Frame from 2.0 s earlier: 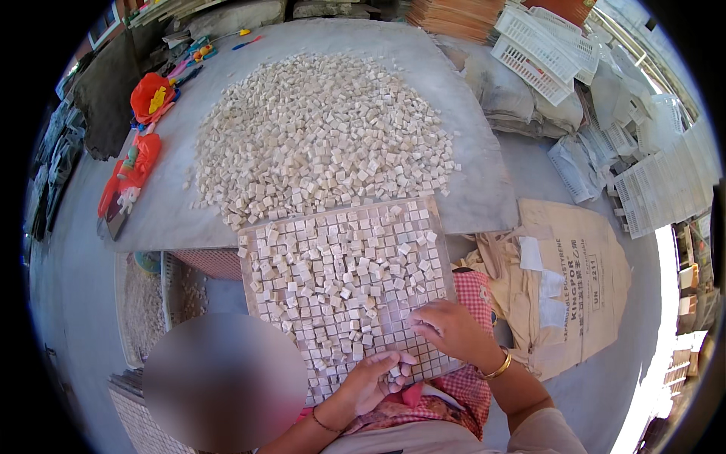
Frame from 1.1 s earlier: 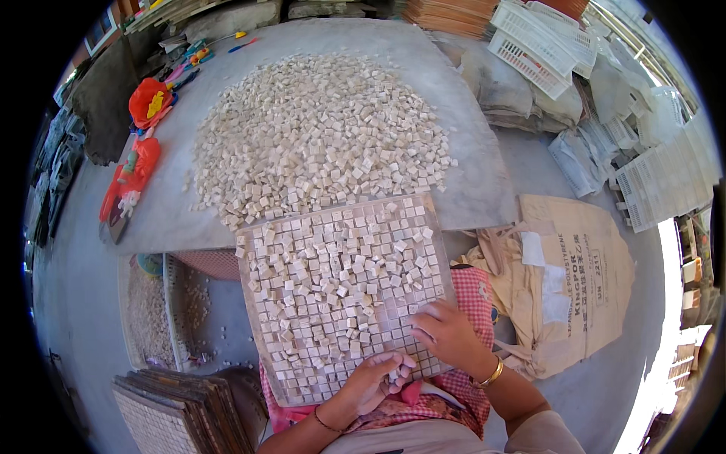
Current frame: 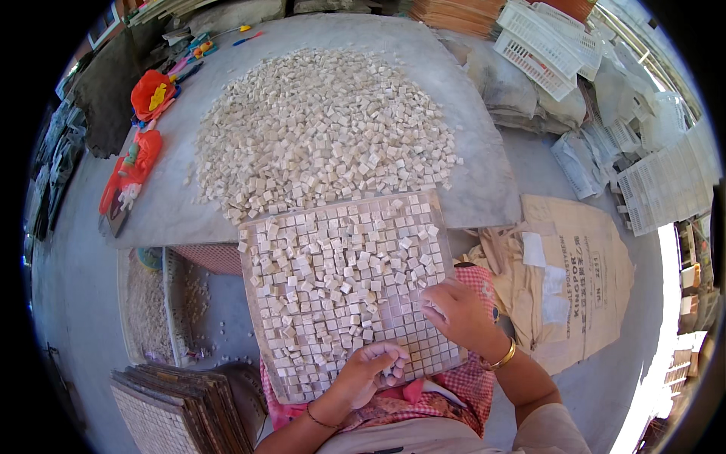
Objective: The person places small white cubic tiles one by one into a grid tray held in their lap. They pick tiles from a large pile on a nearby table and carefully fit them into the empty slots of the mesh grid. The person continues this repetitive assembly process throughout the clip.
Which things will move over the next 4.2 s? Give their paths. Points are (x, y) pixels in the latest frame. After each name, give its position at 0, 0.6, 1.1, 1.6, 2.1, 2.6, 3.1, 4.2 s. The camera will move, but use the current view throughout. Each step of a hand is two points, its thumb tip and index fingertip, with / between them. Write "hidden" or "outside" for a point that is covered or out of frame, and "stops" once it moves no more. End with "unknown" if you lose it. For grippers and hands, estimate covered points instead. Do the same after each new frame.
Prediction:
left hand: (395, 352)/(405, 357) (395, 353)/(404, 359) (397, 356)/(406, 361) (398, 356)/(407, 362) (401, 353)/(413, 356) (396, 336)/(400, 349) (394, 287)/(393, 276) (390, 316)/(388, 309)
right hand: (426, 310)/(422, 299) (415, 330)/(407, 319) (414, 332)/(413, 321) (413, 330)/(413, 319) (420, 347)/(417, 339) (424, 283)/(423, 266) (424, 301)/(428, 290) (418, 298)/(419, 290)

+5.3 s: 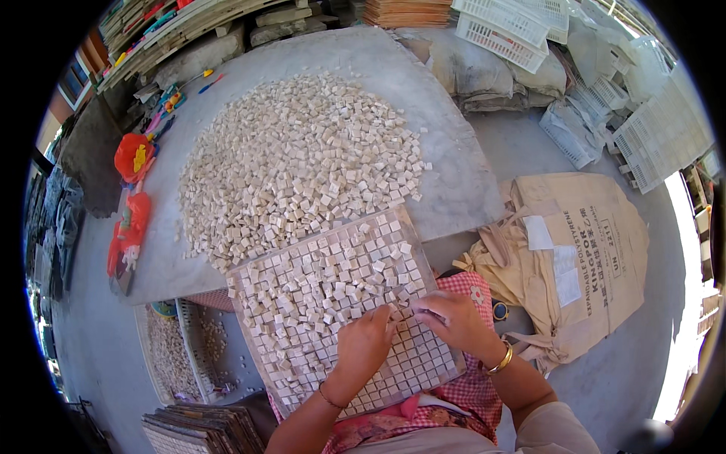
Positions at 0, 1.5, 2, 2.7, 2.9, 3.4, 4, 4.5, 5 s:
handful of small white tiles: hidden hidden (346, 364) (403, 399) (406, 398) (406, 399) (395, 399) stops
left hand: (394, 325)/(389, 316) (388, 323)/(379, 319) (350, 350)/(352, 353) (413, 374)/(426, 386) (416, 374)/(428, 387) (417, 376)/(429, 389) (407, 377)/(423, 386) (409, 371)/(423, 382) (410, 371)/(422, 383)
right hand: (420, 316)/(416, 305) (412, 320)/(411, 313) (405, 320)/(406, 311) (415, 326)/(410, 321) (411, 331)/(407, 326) (392, 335)/(390, 328) (413, 298)/(410, 288) (396, 322)/(396, 315) (399, 324)/(383, 315)

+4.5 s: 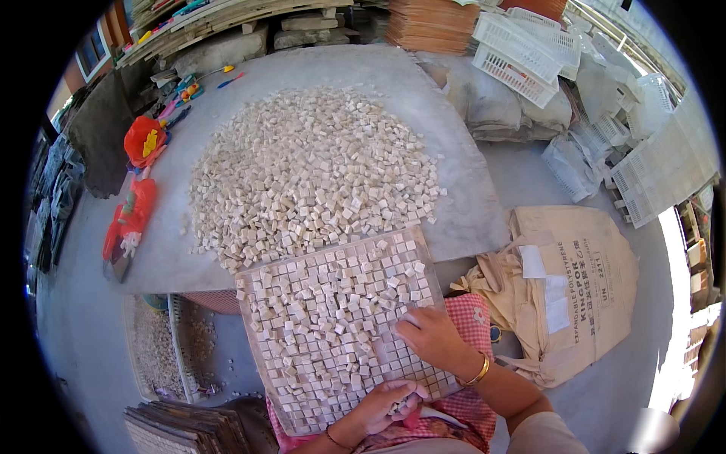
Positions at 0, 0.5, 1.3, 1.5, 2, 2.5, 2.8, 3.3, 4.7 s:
handful of small white tiles: (398, 406) (399, 405) (396, 404) (394, 404) (391, 405) (391, 388) (388, 390) (389, 397) (389, 397)
left hand: (412, 383)/(425, 395) (413, 384)/(423, 395) (409, 381)/(422, 393) (408, 382)/(420, 394) (405, 382)/(417, 394) (396, 364)/(410, 374) (391, 365)/(407, 376) (395, 370)/(400, 387) (397, 373)/(406, 387)
right hand: (402, 336)/(403, 330) (406, 338)/(391, 329) (401, 333)/(396, 324) (399, 339)/(392, 331) (418, 323)/(420, 317) (408, 331)/(414, 319) (408, 327)/(415, 314) (424, 310)/(431, 298) (418, 329)/(421, 325)

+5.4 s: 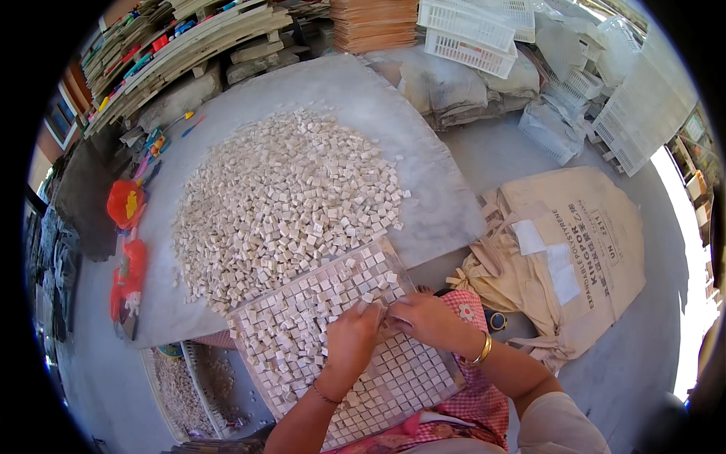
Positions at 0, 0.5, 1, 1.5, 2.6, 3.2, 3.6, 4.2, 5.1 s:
left hand: (381, 317)/(377, 309) (384, 344)/(379, 335) (374, 360)/(372, 352) (391, 357)/(388, 342) (389, 363)/(398, 367) (386, 364)/(399, 369) (376, 356)/(394, 355) (370, 357)/(395, 348) (370, 364)/(386, 379)
right hand: (395, 326)/(394, 317) (403, 324)/(403, 319) (381, 335)/(384, 325) (394, 316)/(392, 312) (404, 303)/(400, 295) (388, 318)/(383, 305) (382, 356)/(380, 346) (373, 294)/(378, 285) (376, 268)/(378, 264)

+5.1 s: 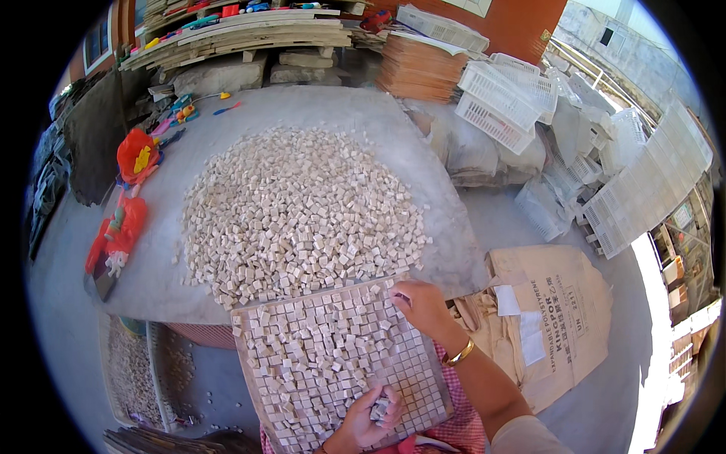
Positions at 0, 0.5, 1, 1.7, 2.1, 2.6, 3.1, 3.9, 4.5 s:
right hand: (395, 298)/(397, 295) (386, 295)/(384, 286) (393, 298)/(392, 292) (407, 313)/(408, 310) (407, 306)/(405, 303) (410, 302)/(409, 299) (427, 305)/(419, 300) (414, 315)/(418, 309) (398, 306)/(398, 297)

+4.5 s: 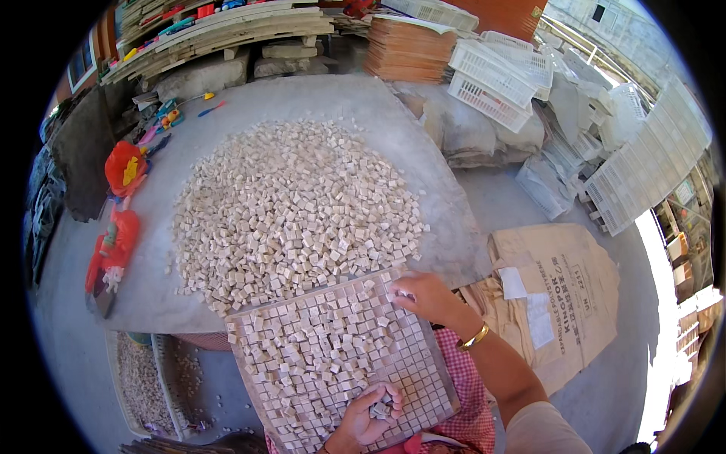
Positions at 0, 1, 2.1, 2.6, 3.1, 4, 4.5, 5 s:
handful of small white tiles: (381, 406) (383, 407) (365, 418) (367, 418) (368, 419) (271, 418) hidden hidden
left hand: (378, 388)/(391, 393) (380, 388)/(393, 394) (366, 397)/(373, 401) (360, 398)/(371, 402) (363, 400)/(377, 405) (250, 403)/(261, 395) (113, 391)/(130, 385) (374, 379)/(361, 340)
right hand: (397, 301)/(396, 290) (392, 300)/(390, 293) (404, 287)/(411, 283) (401, 297)/(407, 295) (408, 297)/(415, 292) (444, 370)/(439, 369) (459, 367)/(454, 367) (450, 371)/(448, 368)

